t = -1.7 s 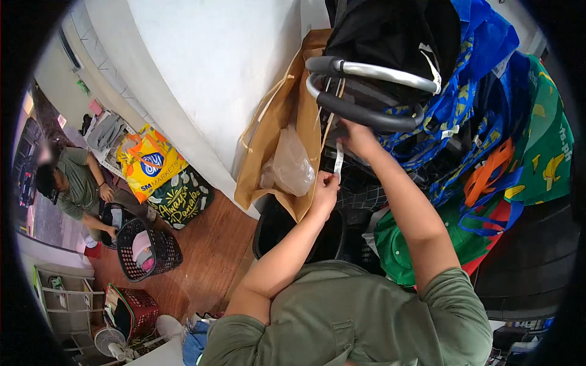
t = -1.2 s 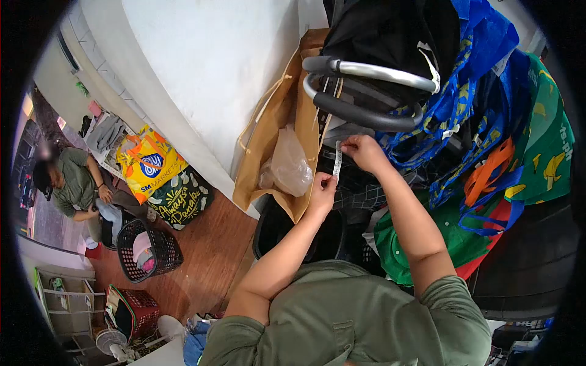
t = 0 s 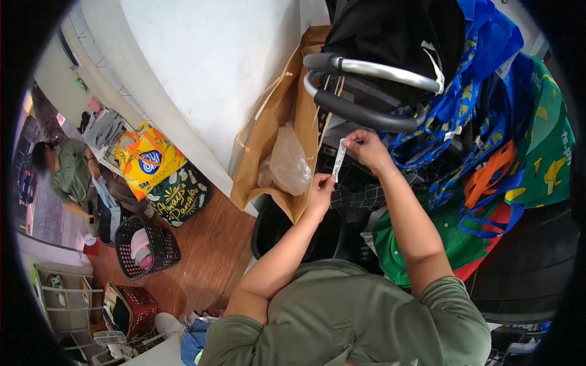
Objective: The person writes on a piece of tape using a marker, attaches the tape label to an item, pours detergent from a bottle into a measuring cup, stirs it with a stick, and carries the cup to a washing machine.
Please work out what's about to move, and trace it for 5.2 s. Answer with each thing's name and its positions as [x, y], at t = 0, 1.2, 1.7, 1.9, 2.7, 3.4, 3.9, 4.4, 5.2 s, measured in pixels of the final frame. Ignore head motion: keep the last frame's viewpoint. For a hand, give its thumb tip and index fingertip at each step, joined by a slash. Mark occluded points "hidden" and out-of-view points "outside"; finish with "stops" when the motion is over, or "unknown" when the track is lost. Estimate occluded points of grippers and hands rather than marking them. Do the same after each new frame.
white tape label: [339, 160] [378, 178] [380, 175] [383, 178] [385, 163] [380, 174] [380, 174] hidden hidden
left hand: [333, 177]/[332, 178] [362, 171]/[360, 167] [363, 166]/[356, 162] [361, 169]/[354, 161] [367, 160]/[367, 155] [356, 173]/[366, 158] [329, 296]/[332, 294] [374, 319]/[373, 320] [465, 327]/[462, 326]
right hand: [343, 143]/[346, 145] [389, 189]/[392, 186] [394, 186]/[403, 181] [402, 189]/[413, 180] [408, 170]/[406, 164] [428, 250]/[433, 240] outside outside outside

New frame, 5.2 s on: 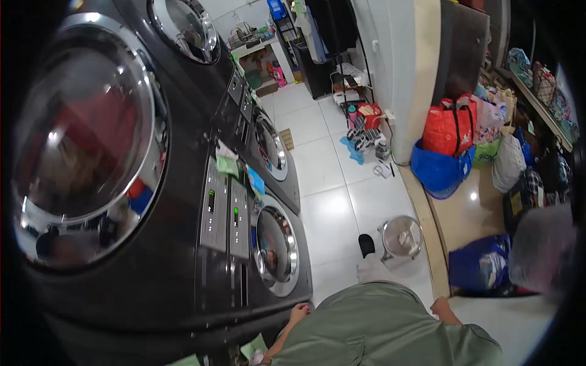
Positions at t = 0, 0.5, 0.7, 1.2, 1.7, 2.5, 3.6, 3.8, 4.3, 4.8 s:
green and white paper slips: [254, 349] [254, 349] [254, 349] [254, 349] [254, 349] [270, 351] [260, 360] [260, 360] hidden hidden
left hand: [307, 305]/[308, 304] [297, 228]/[296, 233] [284, 205]/[275, 214] [312, 196]/[307, 201] [372, 273]/[373, 279] [285, 355]/[269, 363] [327, 329]/[323, 334] [329, 265]/[329, 266] [290, 174]/[292, 178] [261, 117]/[262, 120]
right hand: [432, 307]/[435, 306] [389, 151]/[392, 155] [367, 134]/[371, 134] [333, 130]/[336, 127] [285, 205]/[280, 204] [275, 348]/[275, 350] [302, 278]/[298, 274] [316, 191]/[317, 189] [294, 104]/[302, 106] [325, 91]/[327, 92]

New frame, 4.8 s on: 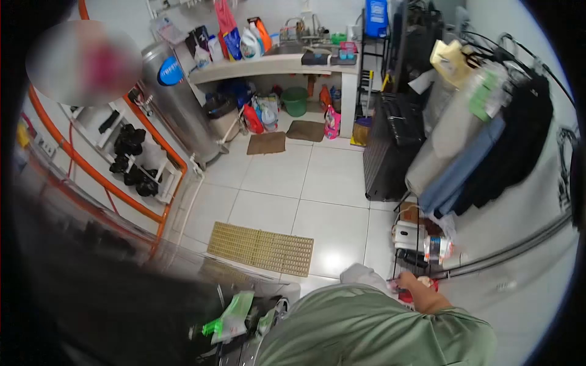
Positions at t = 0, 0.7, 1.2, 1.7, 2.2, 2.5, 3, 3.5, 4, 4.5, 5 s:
white detergent bottle: [250, 45] [250, 45] [250, 45] [257, 36] [302, 26] [318, 31] [318, 29] [304, 27] [292, 26] [279, 28] [267, 31]
clear blue measuring cup: [319, 57] [319, 57] [319, 57] [319, 57] [319, 57] [321, 52] [314, 42] [303, 42] [292, 41] [278, 40] [264, 43]
left hand: [271, 304]/[271, 304] [280, 203]/[281, 205] [240, 99]/[238, 101] [260, 67]/[261, 67] [310, 51]/[310, 47] [317, 50]/[317, 46] [311, 41]/[310, 37] [300, 40]/[299, 37] [289, 40]/[288, 37] [275, 39]/[274, 36] [261, 42]/[260, 40]
right hand: [394, 286]/[396, 284] [291, 65]/[291, 67] [260, 35]/[263, 34] [257, 34]/[261, 28] [299, 23]/[302, 17] [314, 28]/[316, 25] [311, 28]/[313, 27] [299, 26]/[301, 26] [287, 26]/[289, 26] [275, 28]/[276, 27] [262, 31]/[262, 30]

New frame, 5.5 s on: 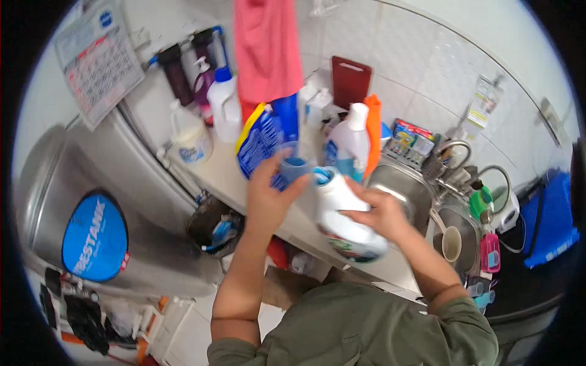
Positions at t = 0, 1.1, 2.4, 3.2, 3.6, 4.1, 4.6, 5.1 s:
white detergent bottle: [346, 218] [333, 200] stops
clear blue measuring cup: [292, 167] [426, 167] [435, 190] [453, 248] [466, 254] [470, 249] stops
left hand: [306, 180]/[291, 155] [430, 176]/[422, 162] [436, 200]/[434, 187] [454, 258]/[449, 244] [462, 264]/[463, 250] [467, 260]/[468, 244] [466, 256]/[468, 240] [467, 255]/[469, 239]
right hand: [347, 216]/[349, 180] [442, 175]/[444, 169] [470, 234]/[470, 232] [493, 242]/[493, 242] [488, 248]/[489, 248] [491, 243]/[493, 241] [491, 239]/[492, 238] [492, 236]/[493, 235]

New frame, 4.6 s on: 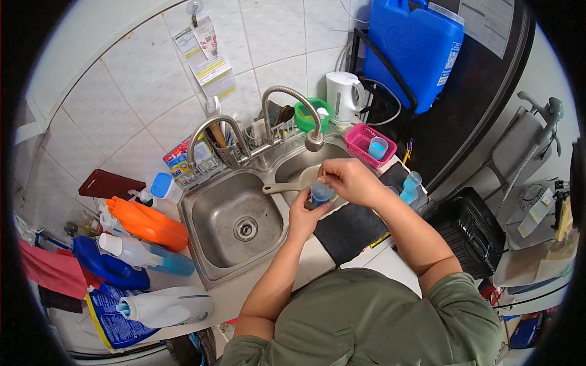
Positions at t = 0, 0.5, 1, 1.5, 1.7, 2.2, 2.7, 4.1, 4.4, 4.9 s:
clear blue measuring cup: [320, 193] [320, 191] [320, 192] [321, 192] [316, 192] [294, 199] [428, 257] hidden hidden hidden
thin stirring stick: [323, 180] [322, 176] [325, 179] [332, 167] [328, 185] [333, 184] hidden hidden hidden hidden
left hand: [328, 204]/[315, 187] [329, 202]/[315, 185] [330, 201]/[317, 184] [330, 203]/[318, 187] [325, 202]/[315, 187] [305, 209]/[294, 194] [427, 268]/[431, 247] unknown
right hand: [324, 180]/[325, 175] [322, 175]/[323, 171] [326, 179]/[326, 176] [328, 173]/[329, 169] [331, 186]/[332, 182] [341, 185]/[343, 181] [429, 301]/[428, 298] unknown

